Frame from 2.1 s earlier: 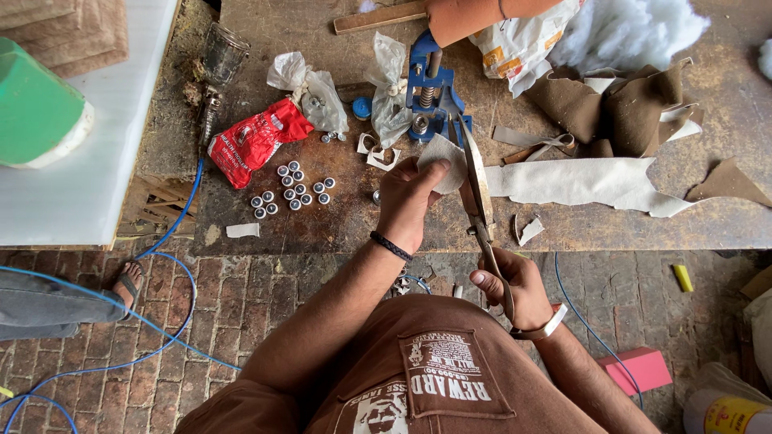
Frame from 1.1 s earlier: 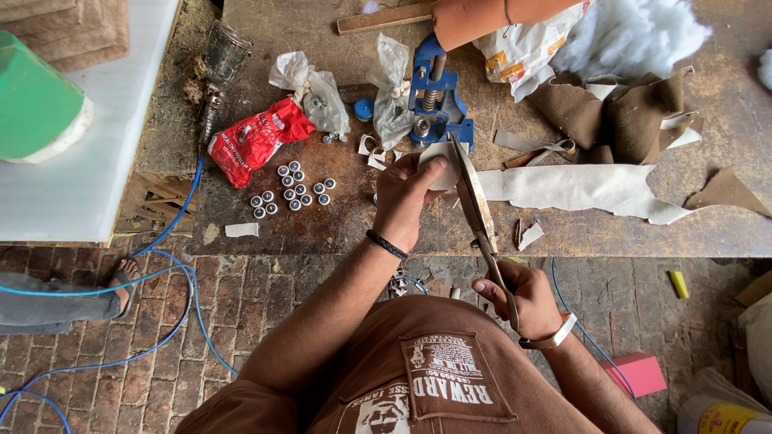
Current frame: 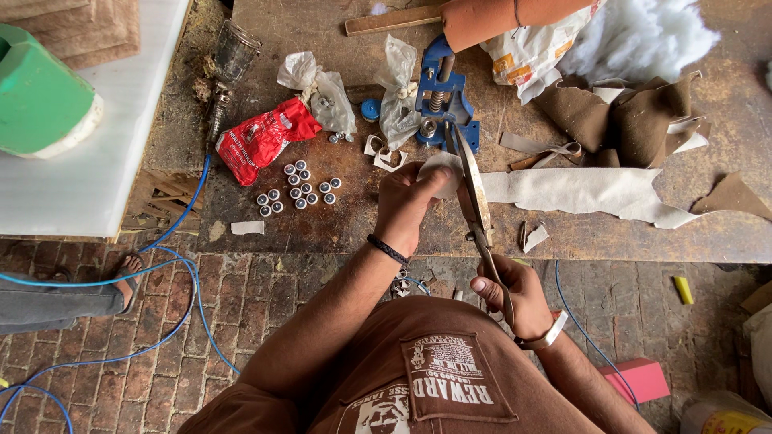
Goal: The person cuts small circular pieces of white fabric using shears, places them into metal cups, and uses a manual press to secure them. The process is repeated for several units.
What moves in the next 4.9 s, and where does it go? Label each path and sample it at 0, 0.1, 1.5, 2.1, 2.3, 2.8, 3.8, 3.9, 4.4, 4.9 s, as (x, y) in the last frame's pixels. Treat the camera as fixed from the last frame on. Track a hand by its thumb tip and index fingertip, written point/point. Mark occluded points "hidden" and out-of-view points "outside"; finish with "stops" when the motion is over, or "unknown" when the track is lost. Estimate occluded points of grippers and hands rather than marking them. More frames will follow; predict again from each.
large metal shears: (479, 234) (479, 234) (422, 260) (484, 315) (496, 290) (478, 214) (475, 224) stops
round fabric piece: (442, 175) (443, 177) (389, 201) (447, 247) (450, 232) (370, 214) (388, 219) (389, 222) stops
left hand: (445, 173)/(445, 170) (447, 175)/(445, 171) (389, 200)/(394, 202) (451, 245)/(454, 245) (454, 231)/(455, 229) (367, 217)/(369, 213) (387, 221)/(387, 206) (386, 222)/(385, 209) (352, 168)/(352, 160) (402, 145)/(413, 142)
right hand: (477, 282)/(480, 283) (475, 281)/(481, 284) (419, 307)/(427, 307) (469, 358)/(482, 370) (482, 318)/(489, 335) (470, 233)/(483, 236) (399, 225)/(401, 227) (398, 225)/(400, 227) (402, 227)/(403, 229) (399, 232)/(403, 232)

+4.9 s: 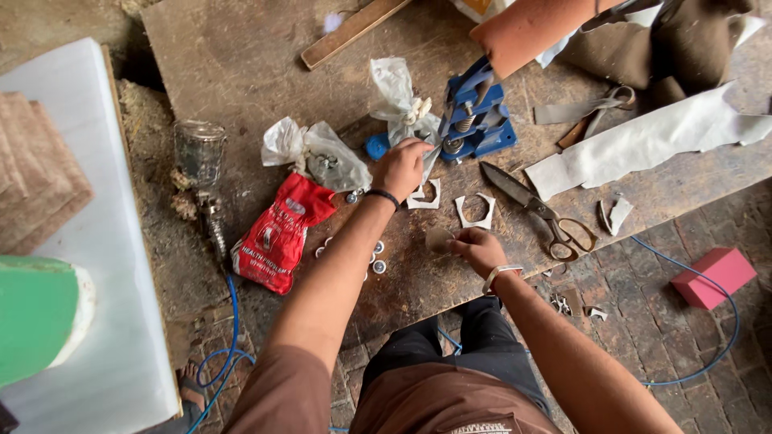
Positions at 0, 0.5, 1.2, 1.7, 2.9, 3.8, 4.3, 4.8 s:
small metal button shell: hidden hidden (404, 208) (396, 212) (439, 239) (435, 238) hidden hidden
left hand: (420, 153)/(430, 145) (426, 116)/(421, 122) (409, 211)/(405, 200) (405, 220)/(394, 211) (440, 237)/(435, 214) (439, 237)/(432, 229) (440, 241)/(436, 236) (437, 241)/(438, 235)

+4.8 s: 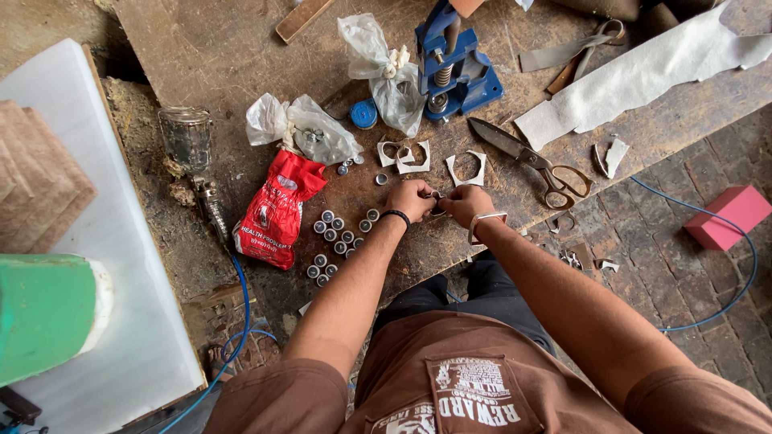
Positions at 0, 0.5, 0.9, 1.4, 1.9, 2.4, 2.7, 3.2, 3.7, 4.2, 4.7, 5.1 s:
round metal die cup: (435, 201) (437, 206) (436, 209) (435, 211) (433, 217) (439, 223) (438, 225) (439, 224) (443, 216) (443, 217) (446, 212) (477, 196)
left hand: (434, 202)/(434, 196) (435, 208)/(436, 200) (432, 210)/(433, 201) (435, 204)/(435, 195) (430, 215)/(430, 207) (436, 220)/(432, 218) (434, 223)/(431, 221) (438, 221)/(433, 220) (443, 221)/(435, 219) (389, 191)/(389, 187) (347, 169)/(340, 167) (423, 105)/(426, 102)
right hand: (442, 203)/(450, 205) (439, 208)/(447, 211) (436, 212)/(447, 213) (446, 216)/(442, 207) (435, 213)/(439, 198) (444, 223)/(443, 214) (442, 222)/(443, 217) (444, 223)/(444, 216) (445, 217)/(442, 210) (443, 214)/(431, 210) (455, 206)/(445, 201) (480, 196)/(468, 190)

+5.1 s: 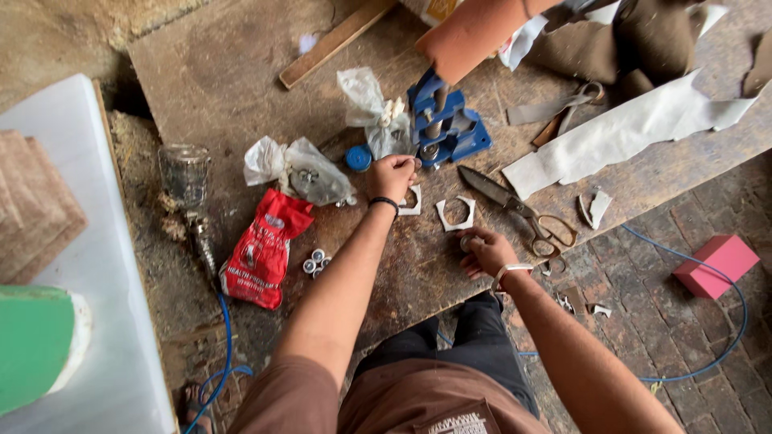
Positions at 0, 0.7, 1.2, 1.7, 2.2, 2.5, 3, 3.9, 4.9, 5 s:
round metal die cup: (468, 242) (461, 239) (467, 202) (465, 201) (399, 156) (403, 153) (408, 152) (475, 192) stops
left hand: (416, 155)/(419, 152) (417, 173)/(420, 170) (459, 206)/(467, 204) (459, 205)/(466, 199) (401, 144)/(405, 145) (395, 144)/(399, 140) (417, 146)/(399, 131) (473, 198)/(474, 179) (481, 197)/(480, 183) (479, 195)/(477, 182)
right hand: (470, 242)/(459, 235) (463, 235)/(451, 232) (473, 199)/(460, 202) (469, 199)/(456, 197) (501, 220)/(490, 215) (525, 225)/(515, 219) (517, 233)/(507, 225) (482, 184)/(482, 184) (489, 189)/(492, 184) (492, 190)/(489, 182)

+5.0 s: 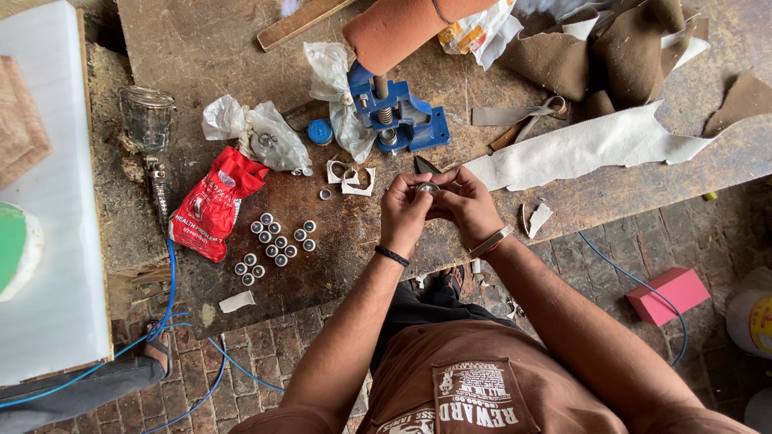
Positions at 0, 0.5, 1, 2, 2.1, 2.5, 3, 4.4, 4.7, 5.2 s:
round metal die cup: (426, 189) (429, 189) (418, 199) (419, 194) (421, 191) (424, 191) (386, 164) (388, 137) (371, 149) (402, 163)
left hand: (428, 192)/(428, 178) (426, 197)/(435, 177) (421, 198)/(423, 187) (415, 194)/(420, 181) (413, 193)/(420, 175) (417, 200)/(426, 177) (387, 172)/(382, 157) (399, 140)/(389, 127) (371, 145)/(367, 134) (387, 164)/(406, 158)
right hand: (435, 189)/(435, 181) (433, 188)/(429, 188) (428, 204)/(416, 193) (434, 206)/(419, 183) (432, 205)/(421, 180) (428, 188)/(425, 188) (435, 182)/(427, 178) (472, 112)/(467, 92) (451, 151)/(443, 137) (422, 196)/(413, 170)

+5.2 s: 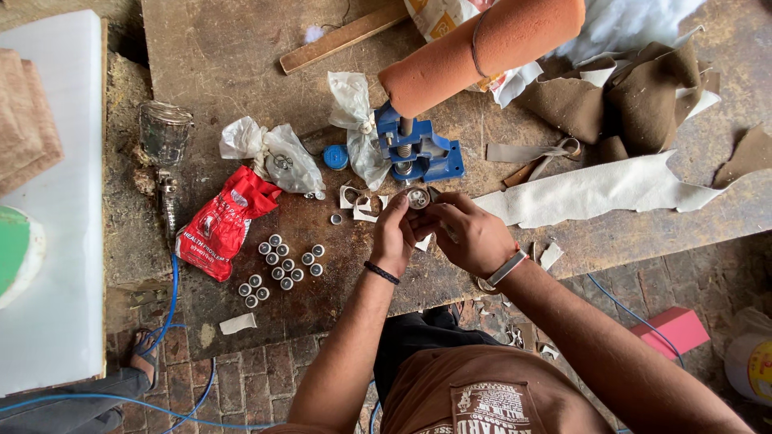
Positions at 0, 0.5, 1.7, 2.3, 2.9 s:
round metal die cup: (417, 198) (435, 205) (405, 172) (403, 171) (395, 171)
press lever with orange foam grip: (480, 49) (480, 49) (480, 49) (480, 49) (470, 119)
left hand: (401, 197)/(420, 191) (418, 202)/(437, 193) (403, 167)/(396, 155) (415, 173)/(405, 166) (409, 177)/(398, 156)
right hand: (436, 233)/(430, 208) (447, 235)/(438, 206) (466, 324)/(461, 312) (488, 220)/(494, 192) (458, 98)/(459, 114)

